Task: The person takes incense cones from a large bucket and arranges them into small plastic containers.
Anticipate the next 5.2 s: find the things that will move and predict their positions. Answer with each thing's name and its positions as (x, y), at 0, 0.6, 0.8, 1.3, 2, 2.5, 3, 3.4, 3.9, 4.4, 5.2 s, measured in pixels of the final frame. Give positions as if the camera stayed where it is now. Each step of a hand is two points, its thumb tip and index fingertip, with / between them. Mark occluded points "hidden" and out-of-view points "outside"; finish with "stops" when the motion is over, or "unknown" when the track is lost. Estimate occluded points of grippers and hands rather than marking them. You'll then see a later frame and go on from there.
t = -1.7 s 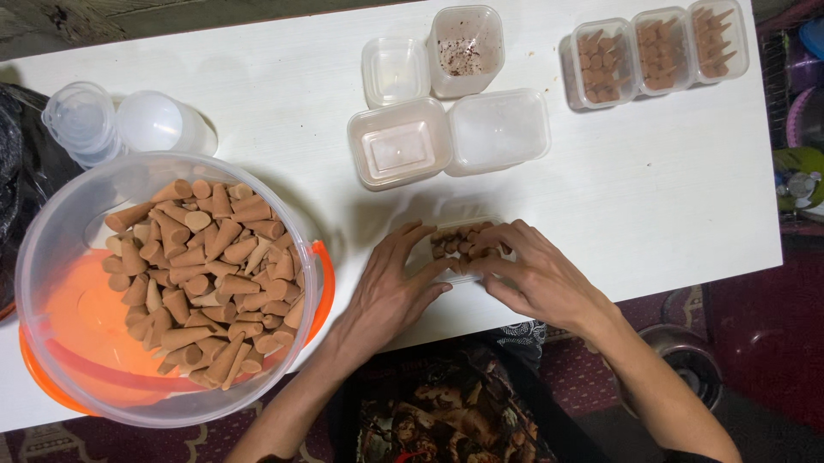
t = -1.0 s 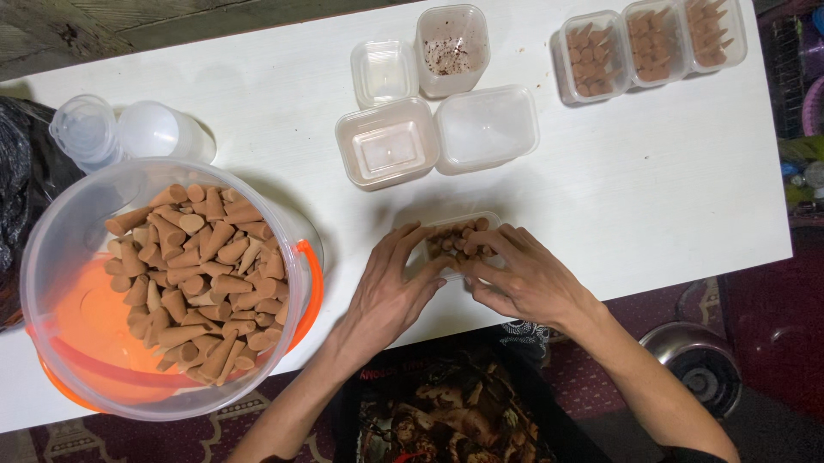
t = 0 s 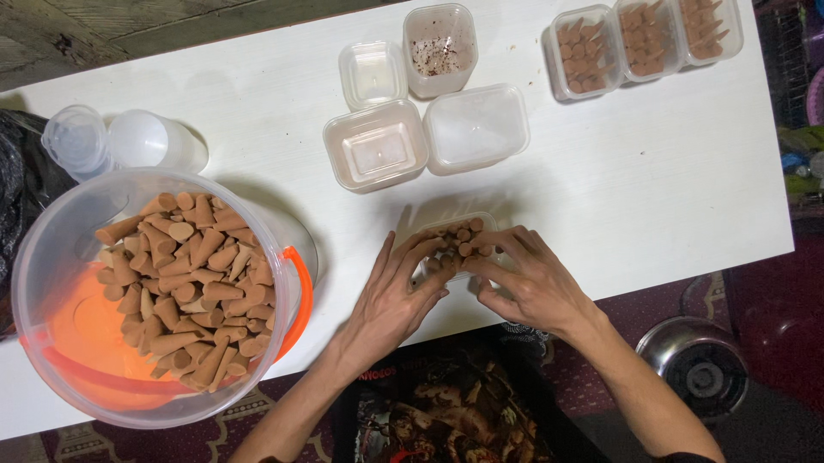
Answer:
left hand: (449, 286)/(452, 273) (442, 283)/(450, 276) (442, 283)/(450, 274) (436, 287)/(439, 266) (433, 282)/(438, 268) (434, 283)/(438, 268) (436, 284)/(438, 267) (434, 283)/(436, 269) (438, 286)/(437, 267) (439, 286)/(437, 269) (443, 283)/(432, 229)
right hand: (480, 273)/(458, 269) (466, 275)/(469, 273) (461, 276)/(462, 272) (461, 267)/(457, 267) (453, 265)/(462, 266) (460, 262)/(466, 264) (448, 269)/(461, 267) (448, 268)/(457, 268) (472, 272)/(464, 275) (468, 273)/(462, 272) (459, 265)/(465, 264)

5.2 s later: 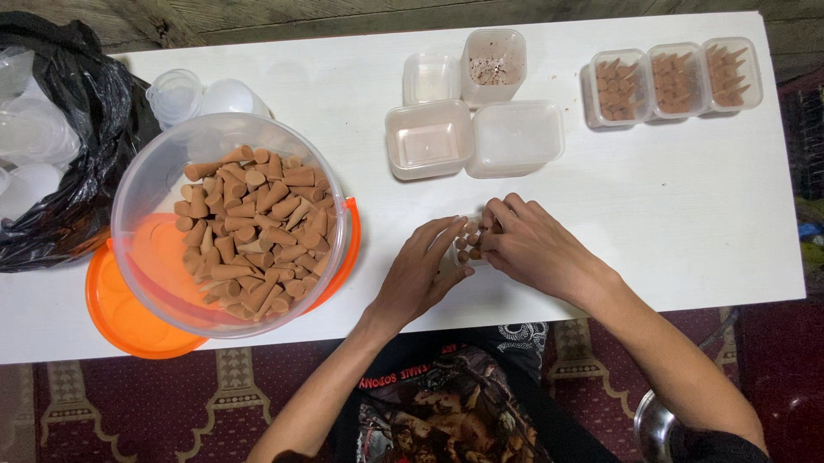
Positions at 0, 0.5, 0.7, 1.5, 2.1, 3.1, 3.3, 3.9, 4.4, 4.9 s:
small clear plastic container of incense cones: (479, 243) (476, 243) (476, 243) (484, 238) (496, 239) (498, 237) (499, 237) (498, 240) stops
left hand: (470, 270)/(468, 217) (469, 270)/(465, 219) (470, 269)/(466, 219) (467, 275)/(469, 245) (475, 275)/(472, 256) (503, 272)/(503, 252) (503, 271)/(505, 248) (486, 274)/(470, 226) (484, 273)/(473, 215) (480, 274)/(473, 219)
right hand: (488, 254)/(493, 255) (491, 245)/(494, 243) (493, 243)/(493, 241) (513, 247)/(513, 248) (519, 253)/(506, 250) (529, 266)/(511, 262) (532, 266)/(511, 263) (501, 262)/(498, 259) (491, 261)/(485, 260) (486, 258)/(484, 254)

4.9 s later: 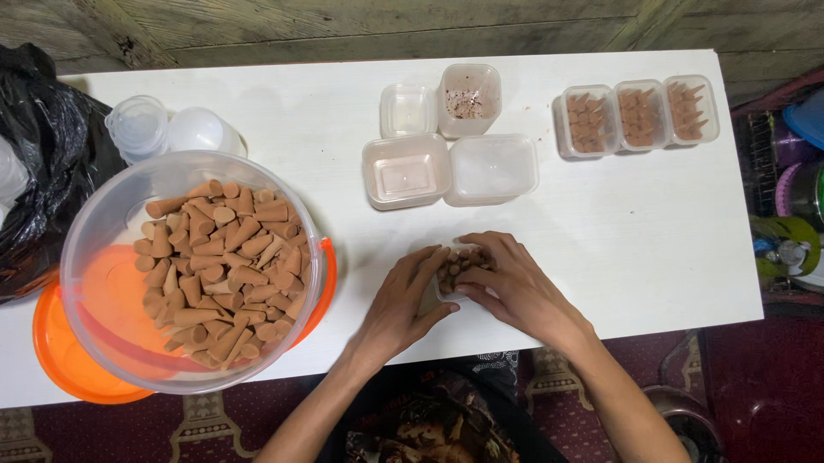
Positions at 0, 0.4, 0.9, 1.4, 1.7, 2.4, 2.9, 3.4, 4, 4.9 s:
left hand: (456, 306)/(449, 251) (449, 309)/(448, 270) (460, 310)/(462, 296) (465, 312)/(468, 292) (465, 313)/(469, 286) (453, 314)/(449, 288) (454, 313)/(448, 289) (453, 315)/(452, 291) (453, 316)/(451, 284) (462, 309)/(446, 244)
right hand: (463, 291)/(460, 286) (484, 286)/(477, 284) (477, 294)/(474, 291) (490, 290)/(481, 293) (495, 290)/(479, 292) (483, 290)/(471, 291) (484, 296)/(469, 300) (484, 294)/(459, 291) (489, 295)/(478, 294) (461, 298)/(465, 294)

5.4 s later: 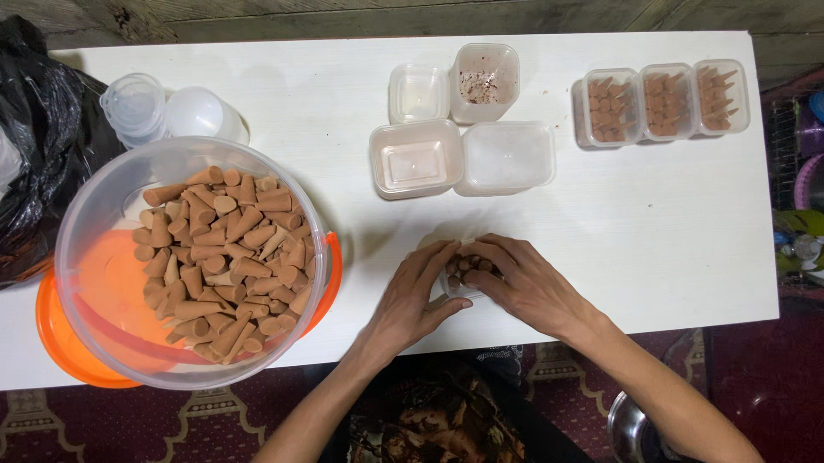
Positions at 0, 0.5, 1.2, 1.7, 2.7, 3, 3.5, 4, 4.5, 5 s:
right hand: (477, 283)/(470, 276) (473, 281)/(465, 278) (486, 291)/(484, 297) (478, 290)/(471, 294) (487, 284)/(478, 279) (488, 300)/(479, 285) (480, 291)/(474, 287) (469, 288)/(467, 286) (474, 288)/(474, 289) (486, 289)/(484, 285)

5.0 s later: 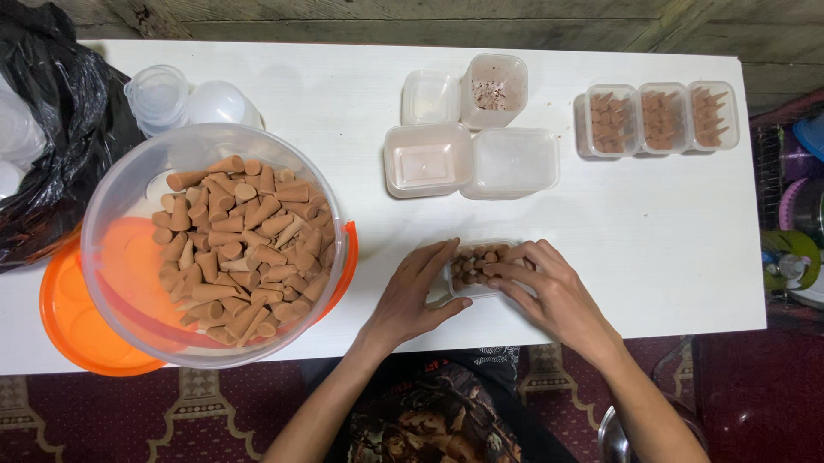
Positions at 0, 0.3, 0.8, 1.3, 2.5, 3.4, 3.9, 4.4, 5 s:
left hand: (468, 301)/(458, 240) (467, 331)/(449, 254) (319, 396)/(232, 367) (155, 299)/(98, 268) (104, 249)/(87, 207) (114, 240)/(116, 192) (82, 203)/(86, 177) (89, 211)/(89, 182) (108, 213)/(125, 227)
right hand: (492, 285)/(489, 282) (520, 270)/(518, 263) (511, 252)/(505, 232) (353, 251)/(342, 225) (227, 252)/(225, 253) (252, 203)/(234, 187) (249, 161)/(224, 166) (263, 190)/(246, 191) (259, 166)/(239, 171)

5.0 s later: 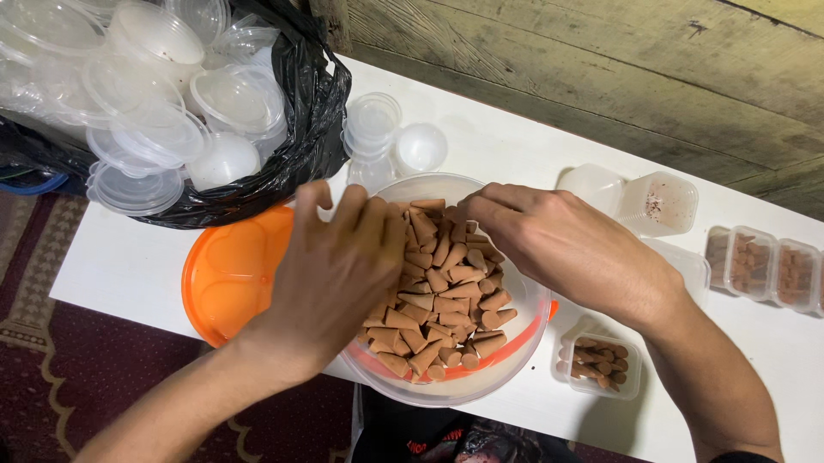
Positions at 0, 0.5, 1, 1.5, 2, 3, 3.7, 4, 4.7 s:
brown incense cone: hidden hidden hidden hidden (463, 254) (642, 323) (652, 367) (614, 360) (602, 353)
brown incense cone: hidden hidden hidden hidden (392, 278) (589, 405) (647, 394) (632, 374) (627, 366)
left hand: (365, 229)/(373, 246) (393, 238)/(389, 238) (389, 254)/(396, 264) (387, 270)/(400, 235) (388, 277)/(411, 263) (586, 423)/(589, 388) (650, 403)/(652, 386) (628, 381)/(636, 365) (625, 374)/(629, 360)
right hand: (504, 228)/(483, 227) (475, 224)/(451, 221) (462, 226)/(438, 218) (444, 227)/(435, 227) (485, 253)/(460, 243) (665, 345)/(660, 312) (648, 374)/(656, 373) (615, 366)/(619, 364) (604, 365)/(602, 358)

